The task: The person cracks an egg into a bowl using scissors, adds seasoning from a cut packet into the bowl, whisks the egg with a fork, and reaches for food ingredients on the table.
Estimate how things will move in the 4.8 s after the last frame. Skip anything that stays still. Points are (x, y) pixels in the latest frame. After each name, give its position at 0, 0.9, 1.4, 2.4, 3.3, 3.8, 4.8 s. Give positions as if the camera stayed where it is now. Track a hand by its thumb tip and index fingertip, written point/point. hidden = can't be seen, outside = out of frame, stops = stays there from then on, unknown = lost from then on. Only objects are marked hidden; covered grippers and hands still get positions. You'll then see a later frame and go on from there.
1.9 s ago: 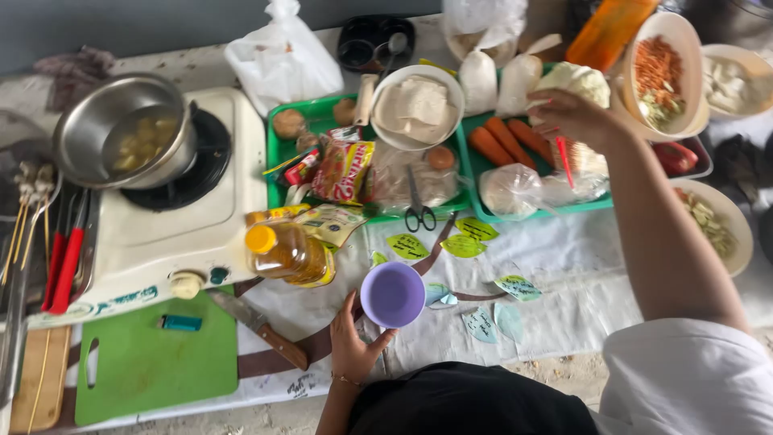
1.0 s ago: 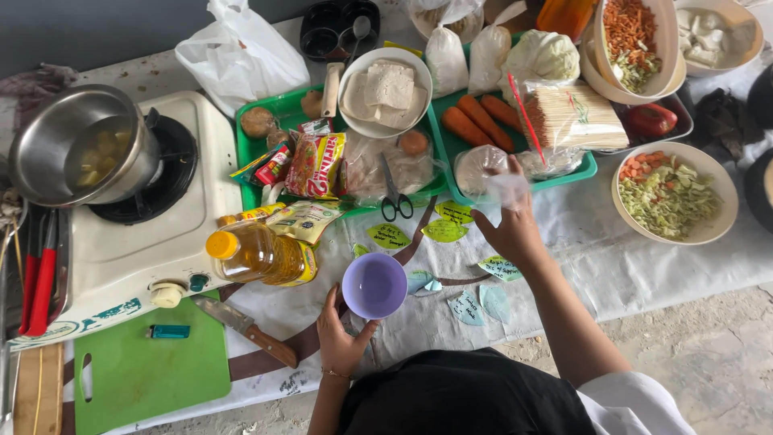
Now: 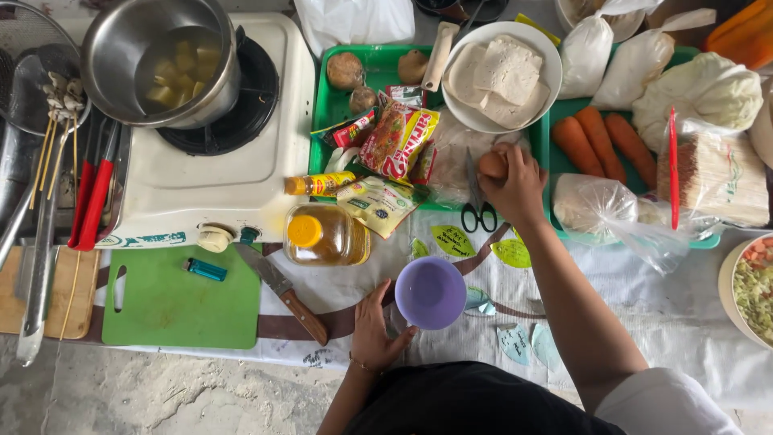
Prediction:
brown egg: (493, 166) (488, 176) (488, 176) (468, 290) (398, 341) (398, 326) (431, 311)
black-handled scissors: (476, 197) (476, 197) (476, 197) (476, 197) (480, 210) (489, 283) (459, 321)
red and yellow instant noodle packet: (397, 140) (385, 137) (392, 115) stops
small red and teal seasoning packet: (349, 129) (349, 129) (344, 135) (339, 154) stops
left hand: (417, 327)/(382, 283) (407, 323)/(385, 287) (407, 323)/(385, 289) (434, 356)/(407, 309) (406, 357)/(397, 325) (393, 342)/(396, 312) (430, 330)/(429, 300)
right hand: (484, 181)/(496, 151) (386, 170)/(367, 161) (356, 172)/(341, 141) (469, 260)/(440, 276) (472, 257)/(489, 204) (504, 314)/(492, 296) (473, 368)/(471, 358)

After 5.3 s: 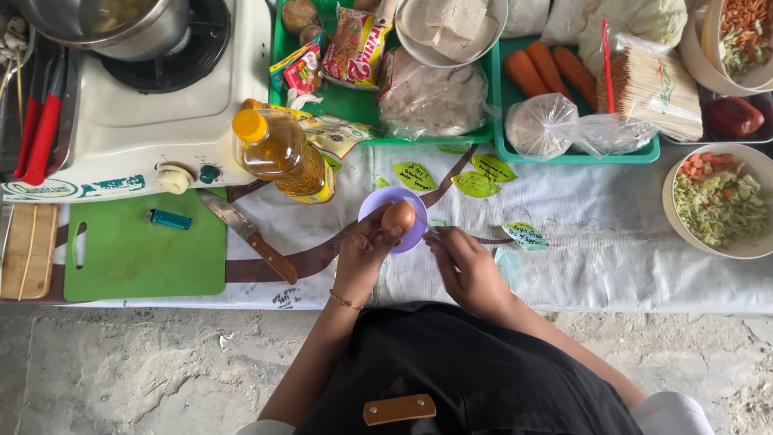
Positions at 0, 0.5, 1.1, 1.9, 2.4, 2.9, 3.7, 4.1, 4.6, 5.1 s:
black-handled scissors: (432, 239) (419, 221) (431, 199) (419, 197) (420, 198) (424, 196) (407, 216) (426, 200) (413, 197) (412, 199)
left hand: (397, 231)/(392, 206) (403, 231)/(392, 201) (405, 240)/(397, 210) (405, 237)/(394, 203) (401, 235)/(394, 200) (397, 226)/(389, 201) (393, 223)/(376, 199) (395, 228)/(380, 201) (398, 231)/(387, 203) (396, 229)/(387, 199)
right hand: (435, 248)/(430, 240) (429, 248)/(426, 241) (415, 237)/(426, 215) (405, 233)/(418, 216) (403, 233)/(418, 218) (406, 231)/(421, 214) (412, 236)/(418, 232) (409, 227)/(425, 213) (405, 230)/(413, 212) (407, 230)/(414, 213)

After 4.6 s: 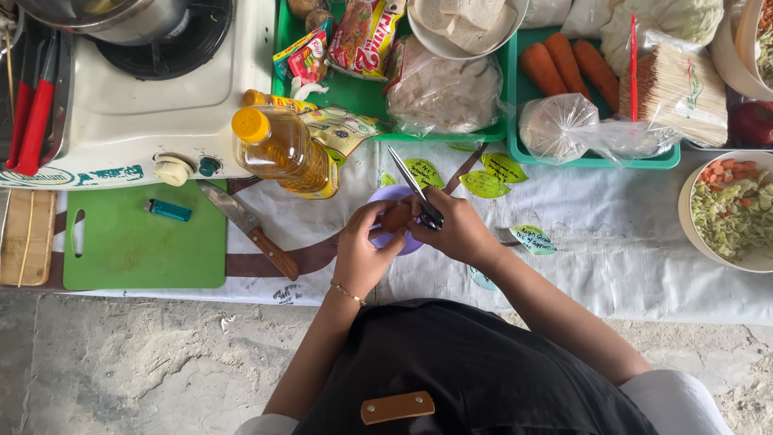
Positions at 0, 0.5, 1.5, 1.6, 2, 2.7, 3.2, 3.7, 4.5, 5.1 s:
brown egg: (396, 216) (400, 216) (387, 215) (387, 216) (394, 223) (396, 224) (398, 221) (394, 227) (384, 224) (376, 226)
black-handled scissors: (419, 193) (418, 195) (439, 194) (461, 193) (446, 189) (453, 207) (453, 197) (437, 199) (446, 203) (445, 202)
left hand: (403, 232)/(392, 202) (401, 228)/(393, 198) (394, 230)/(388, 192) (392, 234)/(387, 192) (402, 238)/(393, 202) (393, 237)/(377, 191) (392, 239)/(392, 198) (384, 246)/(395, 204) (372, 240)/(393, 196) (373, 241)/(392, 197)
right hand: (411, 231)/(420, 213) (412, 232)/(421, 213) (428, 229)/(426, 189) (436, 225)/(443, 180) (420, 224)/(433, 207) (417, 237)/(430, 229) (409, 229)/(432, 219) (401, 233)/(428, 223) (395, 236)/(430, 229) (401, 227)/(424, 213)

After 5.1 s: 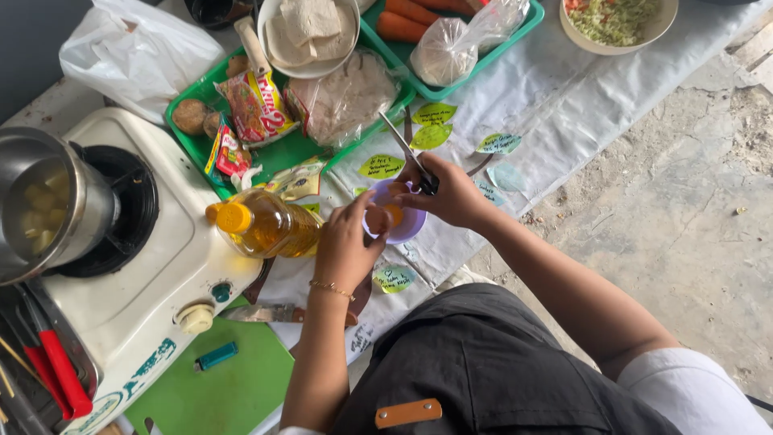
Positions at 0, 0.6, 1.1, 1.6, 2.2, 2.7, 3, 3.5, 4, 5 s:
brown egg: (378, 219) (374, 212) (377, 212) (377, 214) (378, 207) (363, 210) (365, 203) (374, 215) (379, 204) (509, 221)
black-handled scissors: (413, 158) (432, 152) (412, 163) (417, 155) (418, 155) (448, 135) (468, 129) (421, 173) (428, 165) (525, 218)
left hand: (386, 233)/(373, 187) (380, 231)/(365, 190) (386, 226)/(353, 185) (391, 219)/(360, 190) (390, 212)/(360, 182) (377, 225)/(357, 191) (377, 219)/(355, 187) (379, 232)/(362, 194) (373, 224)/(350, 182) (460, 263)/(451, 226)
right hand: (397, 203)/(405, 180) (418, 192)/(437, 184) (406, 204)/(408, 183) (406, 202)/(418, 184) (408, 201)/(419, 184) (425, 189)/(446, 162) (435, 181)/(460, 156) (407, 208)/(420, 197) (410, 203)/(423, 195) (534, 229)/(497, 219)

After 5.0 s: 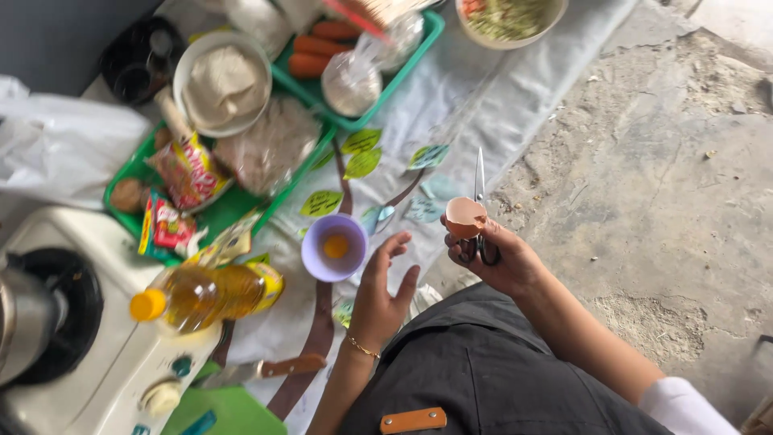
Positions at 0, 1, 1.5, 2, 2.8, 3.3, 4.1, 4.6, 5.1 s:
brown egg: (465, 217) (762, 46) outside outside hidden hidden hidden hidden hidden
black-handled scissors: (479, 211) outside outside outside outside outside (602, 61) (468, 177) (441, 197)
left hand: (419, 269)/(404, 234) (718, 72)/(711, 55) outside outside outside outside (714, 169)/(690, 170) (563, 231)/(534, 233) (435, 263)/(412, 248)
right hand: (488, 221)/(455, 217) outside/(752, 55) outside outside outside outside (576, 88)/(553, 87) (454, 170)/(426, 172) (439, 185)/(428, 182)

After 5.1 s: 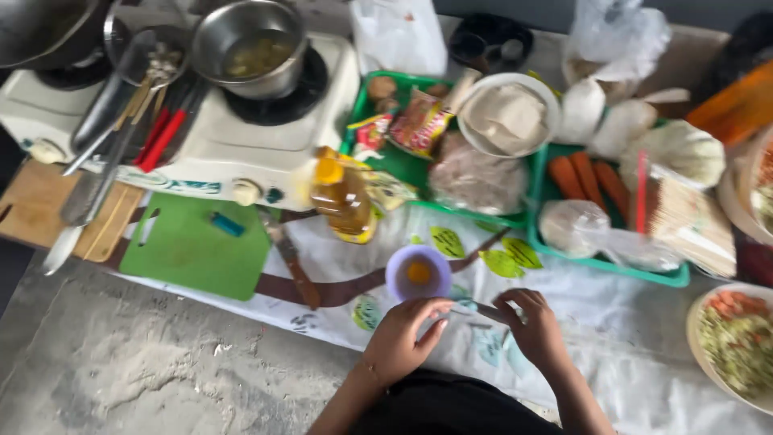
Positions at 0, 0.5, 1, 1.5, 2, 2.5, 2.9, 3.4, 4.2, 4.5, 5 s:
small purple bowl: (418, 274) (439, 260) (424, 259) (409, 255) (413, 255) (412, 255) (412, 257) (421, 261) (551, 311) (618, 318) (598, 308)
black-handled scissors: (493, 312) (513, 299) stops
left hand: (445, 325)/(449, 303) (407, 270)/(400, 240) (402, 284)/(396, 237) (403, 289)/(401, 222) (412, 290)/(407, 219) (409, 289)/(408, 219) (410, 290)/(410, 219) (420, 294)/(416, 221) (557, 351)/(556, 271) (623, 358)/(633, 280) (614, 347)/(614, 272)
right hand: (500, 308)/(499, 299) (470, 282)/(471, 266) (449, 285)/(457, 274) (447, 274)/(451, 264) (426, 276)/(444, 254) (423, 279)/(433, 268) (441, 266)/(454, 251) (469, 278)/(463, 284) (743, 355)/(700, 325) outside outside

